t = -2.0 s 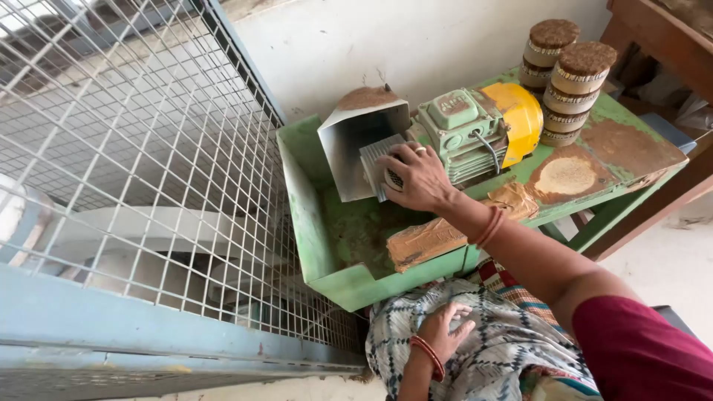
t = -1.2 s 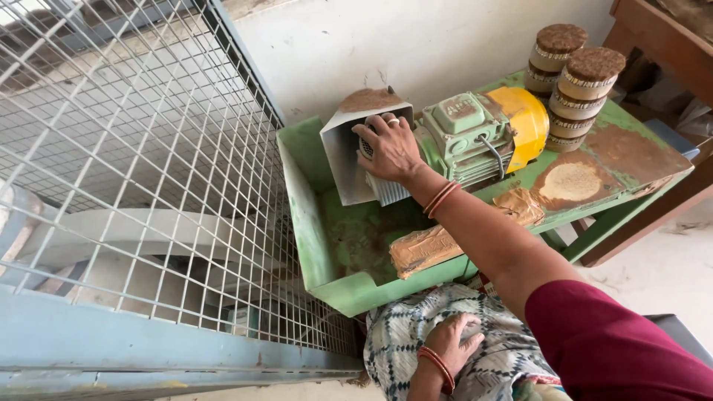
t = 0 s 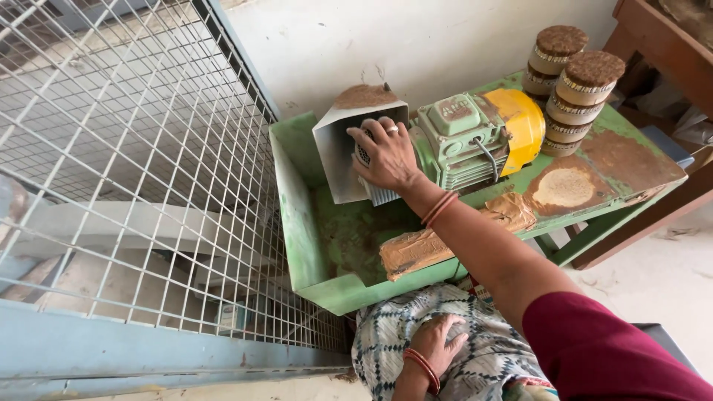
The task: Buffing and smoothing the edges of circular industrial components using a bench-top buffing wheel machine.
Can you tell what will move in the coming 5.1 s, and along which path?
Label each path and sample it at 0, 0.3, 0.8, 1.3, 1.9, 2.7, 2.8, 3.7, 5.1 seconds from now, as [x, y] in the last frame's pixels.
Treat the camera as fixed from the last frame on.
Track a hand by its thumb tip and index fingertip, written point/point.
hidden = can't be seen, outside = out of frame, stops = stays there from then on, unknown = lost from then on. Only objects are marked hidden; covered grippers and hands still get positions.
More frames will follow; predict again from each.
round brown bundle with cream band: [373, 149] [385, 175] [387, 194] [386, 192] [380, 198] [373, 150] [369, 145] [391, 196] [376, 141]
right hand: [356, 157]/[351, 129] [368, 185]/[362, 156] [372, 204]/[359, 175] [371, 205]/[360, 174] [364, 208]/[352, 179] [353, 164]/[347, 133] [355, 153]/[348, 121] [374, 202]/[362, 172] [359, 154]/[354, 123]

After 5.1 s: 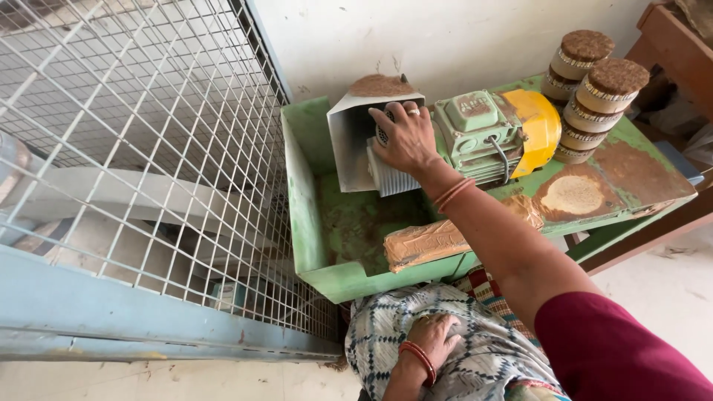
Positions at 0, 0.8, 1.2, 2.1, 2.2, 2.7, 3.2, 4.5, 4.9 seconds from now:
round brown bundle with cream band: [393, 129] [394, 158] [386, 133] [429, 278] [439, 278] [562, 170] [554, 173] [606, 147] [597, 143]
left hand: [459, 337]/[455, 323] [460, 337]/[454, 323] [458, 336]/[452, 321] [392, 274]/[417, 257] [406, 271]/[433, 256] [378, 282]/[407, 272] [376, 285]/[402, 276] [369, 285]/[392, 277] [372, 287]/[394, 280]
right hand: [375, 140]/[373, 108] [382, 173]/[372, 141] [369, 145]/[364, 113] [442, 285]/[427, 245] [441, 313]/[418, 267] [536, 177]/[546, 142] [530, 184]/[536, 149] [570, 155]/[608, 124] [564, 100]/[632, 55]

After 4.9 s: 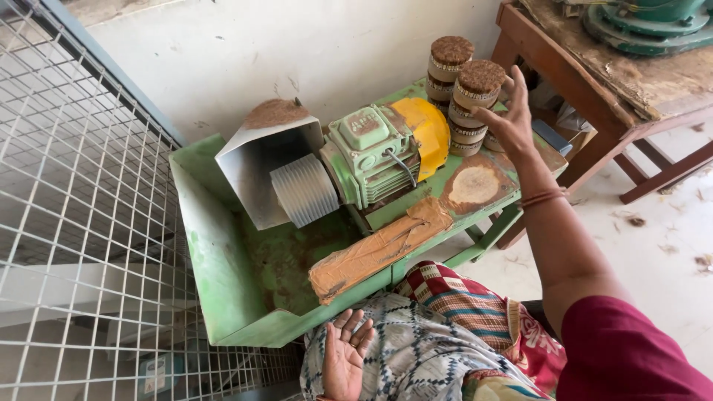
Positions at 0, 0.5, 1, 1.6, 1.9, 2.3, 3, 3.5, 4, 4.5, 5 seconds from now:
round brown bundle with cream band: [479, 85] [483, 153] [311, 222] [295, 225] [281, 207] [288, 185] [271, 184] [280, 181] [288, 214] [300, 238] [283, 237]
left hand: [327, 326]/[349, 312] [330, 324]/[353, 312] [345, 334]/[371, 322] [337, 340]/[363, 328] [330, 341]/[356, 327] [332, 332]/[347, 326] stops
right hand: [472, 113]/[519, 66] [505, 161]/[492, 117] [301, 226]/[296, 196] [292, 224]/[284, 197] [276, 208]/[265, 179] [278, 188]/[271, 160] [263, 186]/[255, 160] [273, 183]/[266, 155] [282, 213]/[273, 184] [296, 233]/[285, 206] [279, 238]/[265, 209]

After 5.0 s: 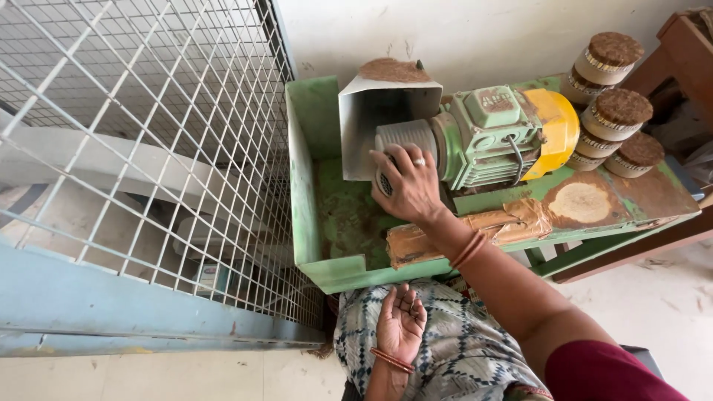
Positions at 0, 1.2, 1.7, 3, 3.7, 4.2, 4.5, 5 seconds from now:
round brown bundle with cream band: [396, 178] [407, 161] [414, 133] [405, 152] [412, 182] [427, 154] [396, 173] [409, 195]
right hand: [376, 183]/[374, 151] [385, 164]/[387, 131] [396, 135]/[398, 100] [387, 159]/[387, 123] [392, 187]/[386, 153] [408, 163]/[406, 128] [375, 179]/[369, 145] [391, 201]/[384, 169]

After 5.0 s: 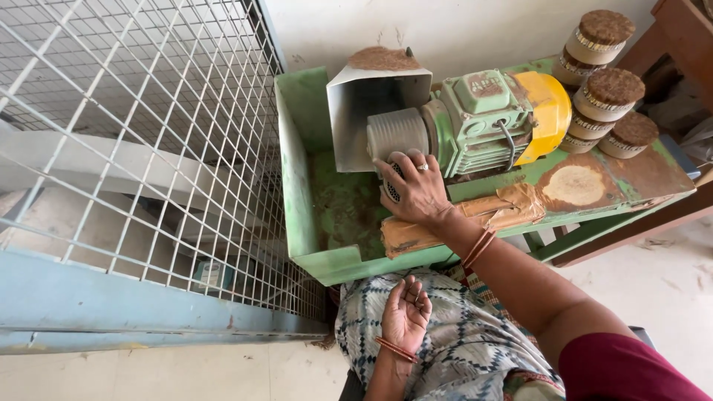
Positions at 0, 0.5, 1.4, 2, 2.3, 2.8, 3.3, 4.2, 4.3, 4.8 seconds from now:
round brown bundle with cream band: [629, 135] [629, 135] [629, 135] [629, 135] [629, 135] [629, 135] [629, 135] [686, 136] [684, 134] [660, 117]
round brown bundle with cream band: [402, 185] [388, 168] [417, 231] [509, 235] [593, 167] [588, 172] [640, 162] [638, 142] stops
round brown bundle with cream band: [608, 95] [608, 95] [608, 95] [608, 95] [608, 95] [608, 95] [608, 95] [608, 95] [608, 95] [623, 80]
left hand: [401, 283]/[409, 281] [397, 284]/[406, 281] [392, 272]/[418, 263] [398, 281]/[447, 261] [407, 272]/[447, 253] [406, 272]/[445, 256] [400, 271]/[437, 256] [395, 265]/[429, 252] [397, 264]/[430, 252] [406, 267]/[441, 257]
right hand: [384, 191]/[376, 160] [366, 168]/[362, 137] [411, 226]/[406, 192] [488, 258]/[495, 203] [568, 167]/[589, 132] [557, 191]/[582, 143] [604, 166]/[631, 135] [645, 155]/[684, 104] [642, 158]/[687, 100] [589, 98]/[658, 59]

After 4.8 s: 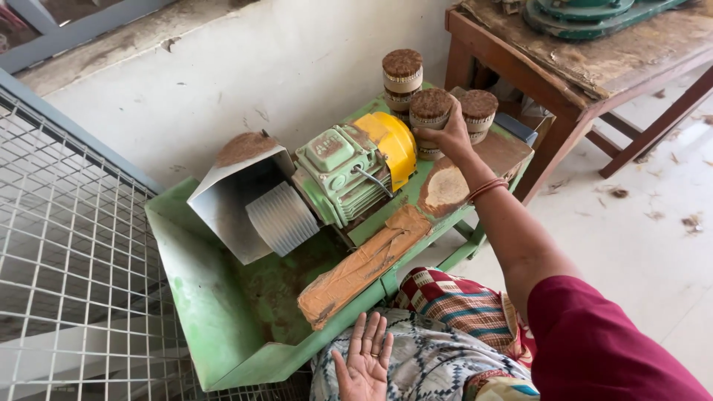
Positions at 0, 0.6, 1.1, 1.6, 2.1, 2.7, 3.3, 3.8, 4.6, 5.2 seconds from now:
round brown bundle with cream band: [431, 111] [390, 201] [257, 210] [250, 215] [263, 239] [263, 241] [268, 249] [274, 273] [255, 234] [261, 236]
left hand: [331, 346]/[363, 316] [333, 356]/[364, 323] [316, 375]/[348, 336] [316, 370]/[347, 336] [332, 361]/[347, 349] stops
right hand: [417, 131]/[449, 86] [409, 171]/[386, 165] [244, 225]/[233, 198] [237, 225]/[226, 202] [250, 247]/[240, 225] [250, 250]/[239, 228] [256, 255]/[242, 235] [265, 285]/[245, 264] [242, 244]/[226, 221] [248, 244]/[233, 221]

